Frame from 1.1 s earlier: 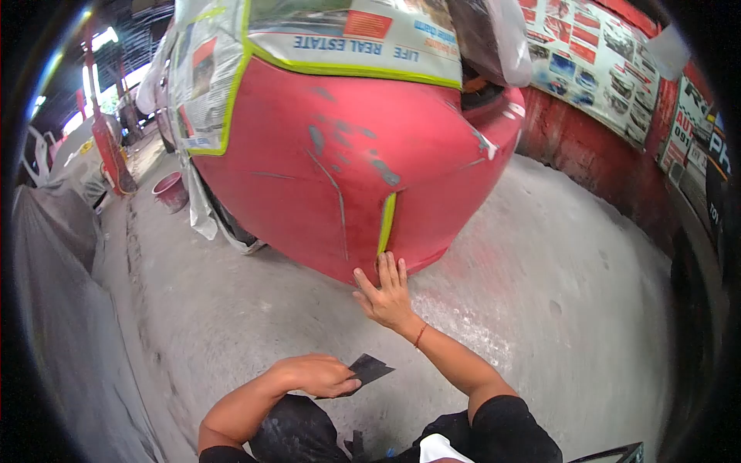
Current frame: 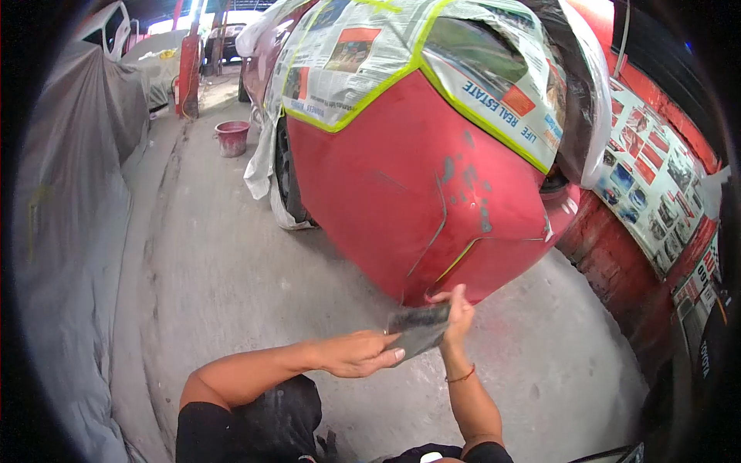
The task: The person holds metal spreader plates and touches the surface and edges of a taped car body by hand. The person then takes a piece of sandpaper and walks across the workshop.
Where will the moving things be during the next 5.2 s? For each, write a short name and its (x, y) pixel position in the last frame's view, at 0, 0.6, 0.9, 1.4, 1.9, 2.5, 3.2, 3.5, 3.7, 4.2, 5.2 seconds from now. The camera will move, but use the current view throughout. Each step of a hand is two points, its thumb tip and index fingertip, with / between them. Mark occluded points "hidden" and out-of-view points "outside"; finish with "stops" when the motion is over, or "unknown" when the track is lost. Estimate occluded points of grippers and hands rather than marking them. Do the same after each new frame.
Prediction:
grey metal spreader plate: (415, 336) (396, 344) (394, 356) (375, 292) (342, 269) (326, 265) (194, 151) outside outside (188, 7) (194, 28)
grey metal spreader plate: (419, 321) (412, 319) (415, 327) (420, 317) (373, 321) (351, 347) (338, 255) (326, 19) (305, 1) (230, 10) (201, 22)
left hand: (402, 357)/(410, 339) (385, 330)/(378, 353) (390, 344)/(393, 358) (361, 296)/(380, 302) (337, 266)/(342, 260) (317, 262)/(322, 274) (194, 133)/(207, 166) outside outside/(152, 2) (185, 4)/(187, 10) (190, 26)/(193, 32)
right hand: (454, 288)/(434, 299) (443, 308)/(420, 296) (448, 361)/(422, 309) (432, 316)/(436, 292) (371, 351)/(361, 333) (347, 338)/(337, 324) (309, 233)/(308, 256) (321, 6)/(310, 36) outside/(298, 14) (233, 5)/(232, 15) (213, 17)/(209, 24)

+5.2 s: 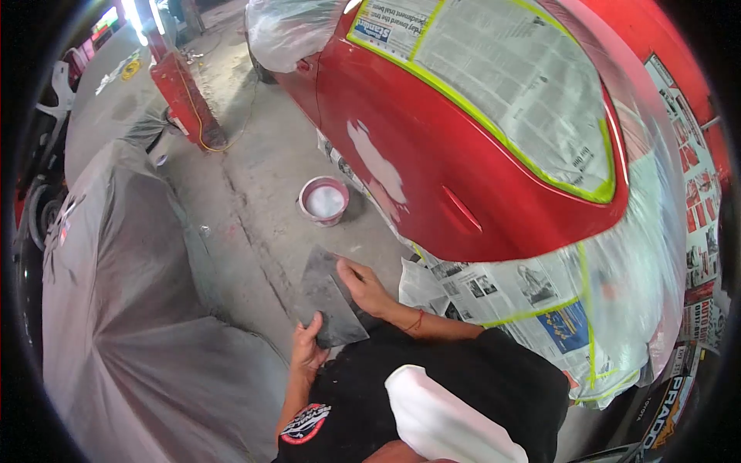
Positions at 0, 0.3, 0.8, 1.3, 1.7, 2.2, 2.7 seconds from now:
grey metal spreader plate: (336, 317) (233, 223) (211, 135) (212, 83) (220, 67) (225, 60) (202, 60)
grey metal spreader plate: (325, 281) (227, 199) (216, 122) (217, 75) (219, 64) (225, 59) (202, 60)
left hand: (318, 314)/(320, 301) (223, 223)/(224, 224) (207, 130)/(212, 135) (211, 80)/(214, 84) (220, 65)/(222, 69) (225, 61)/(224, 64) (204, 57)/(201, 64)
right hand: (346, 259)/(331, 256) (258, 189)/(259, 188) (274, 136)/(281, 139) (265, 134)/(274, 143) (214, 36)/(216, 36) outside outside

